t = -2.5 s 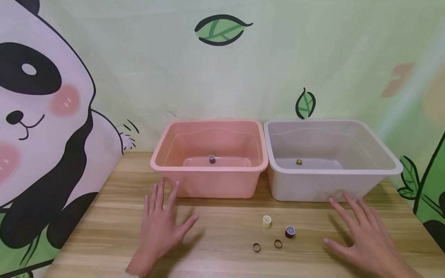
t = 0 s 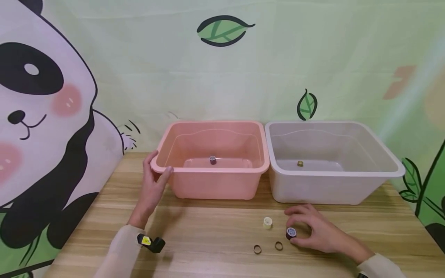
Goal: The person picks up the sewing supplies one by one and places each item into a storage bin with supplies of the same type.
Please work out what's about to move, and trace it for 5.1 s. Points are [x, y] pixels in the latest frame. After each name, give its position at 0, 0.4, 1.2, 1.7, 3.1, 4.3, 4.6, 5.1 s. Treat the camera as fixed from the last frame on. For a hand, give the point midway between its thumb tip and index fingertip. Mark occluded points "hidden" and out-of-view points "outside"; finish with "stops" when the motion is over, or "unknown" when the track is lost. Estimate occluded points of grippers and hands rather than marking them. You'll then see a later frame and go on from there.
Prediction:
dark maroon thread spool: [291, 233] [291, 233] [294, 225] [294, 222] [296, 214] [279, 172] [273, 162] [262, 146]
right hand: [280, 228] [281, 229] [283, 222] [283, 218] [285, 212] [270, 174] [265, 164] [254, 149]

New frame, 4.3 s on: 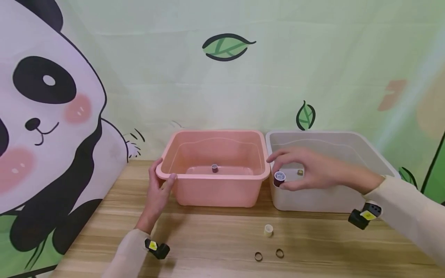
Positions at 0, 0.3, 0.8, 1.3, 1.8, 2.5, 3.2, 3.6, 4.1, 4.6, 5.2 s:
dark maroon thread spool: [280, 178] [273, 169] [262, 154] [254, 141] [244, 137] [230, 134] [222, 133] [219, 134] [222, 134] [234, 168] [234, 168]
right hand: [270, 180] [265, 170] [255, 156] [247, 143] [241, 140] [230, 138] [223, 139] [219, 140] stops

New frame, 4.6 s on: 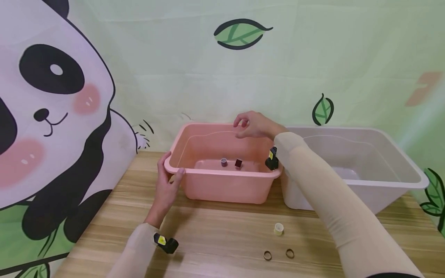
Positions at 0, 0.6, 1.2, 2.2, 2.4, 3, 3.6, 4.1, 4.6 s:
right hand: [232, 133] [229, 132] [227, 125] [245, 132] [248, 136] [261, 151] [275, 170] [280, 187] [277, 205]

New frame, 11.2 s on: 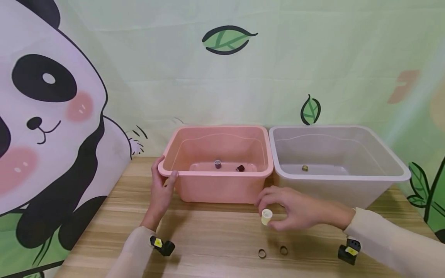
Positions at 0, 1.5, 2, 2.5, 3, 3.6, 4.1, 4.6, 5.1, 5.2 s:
pale yellow thread spool: [266, 216] [258, 171] [249, 151] [242, 137] [235, 133] [230, 129] [228, 128] [226, 129] stops
right hand: [259, 214] [252, 173] [243, 154] [237, 141] [232, 137] [227, 134] [225, 133] stops

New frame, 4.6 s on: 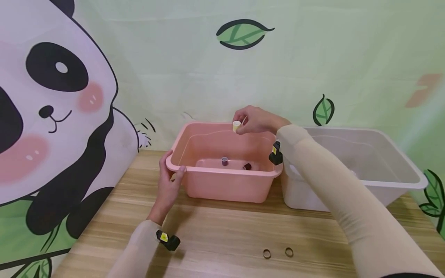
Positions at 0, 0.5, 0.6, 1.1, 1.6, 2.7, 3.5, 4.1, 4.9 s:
pale yellow thread spool: [236, 126] [236, 128] [236, 128] [236, 167] stops
right hand: [232, 131] [232, 132] [232, 132] [226, 128] [227, 126] [239, 125] [251, 132] [264, 144] [276, 171]

